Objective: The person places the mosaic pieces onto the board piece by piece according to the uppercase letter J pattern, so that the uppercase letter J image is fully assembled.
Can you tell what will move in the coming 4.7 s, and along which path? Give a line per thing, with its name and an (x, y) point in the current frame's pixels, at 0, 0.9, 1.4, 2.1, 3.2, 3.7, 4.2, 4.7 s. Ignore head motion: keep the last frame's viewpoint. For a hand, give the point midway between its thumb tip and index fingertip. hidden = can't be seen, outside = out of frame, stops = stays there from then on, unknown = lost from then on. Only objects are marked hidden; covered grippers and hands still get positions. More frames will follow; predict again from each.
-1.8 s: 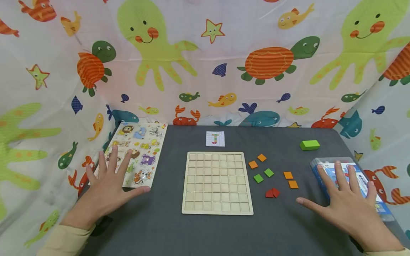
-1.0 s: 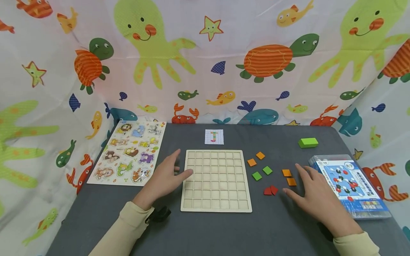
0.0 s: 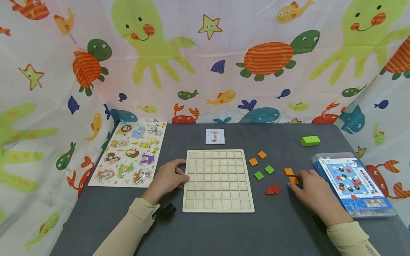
orange square tile: (294, 181) (286, 174) (236, 161) (208, 160) stops
right hand: (293, 181) (287, 178) (239, 162) (210, 160) (210, 161) (211, 161) (225, 158) (276, 166)

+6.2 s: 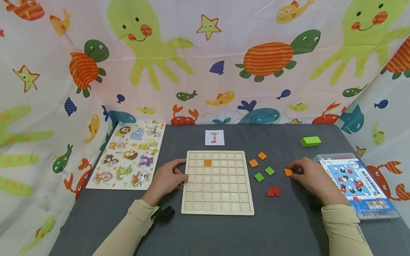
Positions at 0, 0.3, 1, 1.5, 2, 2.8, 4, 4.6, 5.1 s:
orange square tile: (288, 172) (288, 171) (238, 161) (223, 162) stops
right hand: (289, 172) (288, 172) (240, 161) (226, 162) (226, 163) (225, 163) (270, 167) stops

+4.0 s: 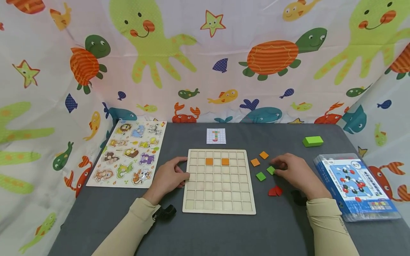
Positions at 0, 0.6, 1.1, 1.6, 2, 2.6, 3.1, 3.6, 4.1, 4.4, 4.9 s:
green square tile: (271, 170) (271, 170) (270, 169) (268, 166) (243, 163) (217, 161) stops
right hand: (272, 167) (273, 169) (272, 169) (269, 166) (246, 162) (221, 161) (219, 162) (219, 161) (220, 161) (220, 161) (234, 156)

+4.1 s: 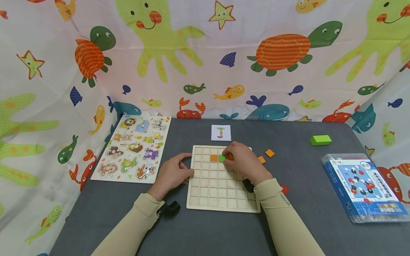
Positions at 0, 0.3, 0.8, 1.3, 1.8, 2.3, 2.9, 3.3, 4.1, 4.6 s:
orange square tile: (270, 153) (270, 153) (270, 153) (270, 152) (270, 152) (270, 153) (240, 158) (225, 164) (222, 166) (222, 166)
right hand: (224, 159) (225, 159) (239, 153) (271, 153) (272, 154) (271, 155) (244, 159) (229, 164) (225, 166) (225, 166)

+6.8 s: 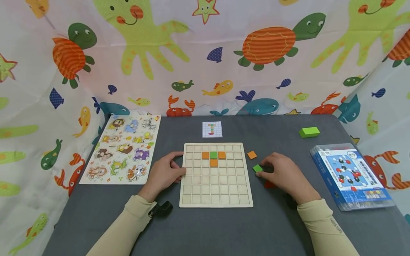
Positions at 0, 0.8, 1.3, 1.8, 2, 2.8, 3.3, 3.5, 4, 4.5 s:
green square tile: (258, 169) (242, 162) (217, 166) (214, 170) stops
right hand: (260, 170) (245, 163) (222, 167) (218, 171) (218, 170) (219, 171) (218, 171) (218, 171) (224, 165) (251, 153)

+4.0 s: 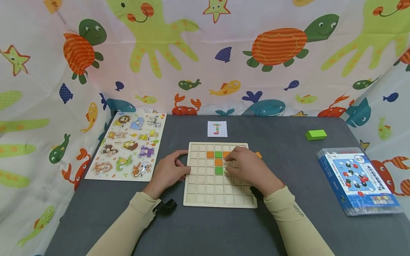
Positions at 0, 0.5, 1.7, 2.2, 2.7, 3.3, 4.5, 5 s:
orange square tile: (259, 154) (257, 155) (257, 156) (257, 156) (241, 161) (220, 178) stops
right hand: (229, 165) (256, 154) (258, 156) (258, 156) (243, 162) (224, 178) stops

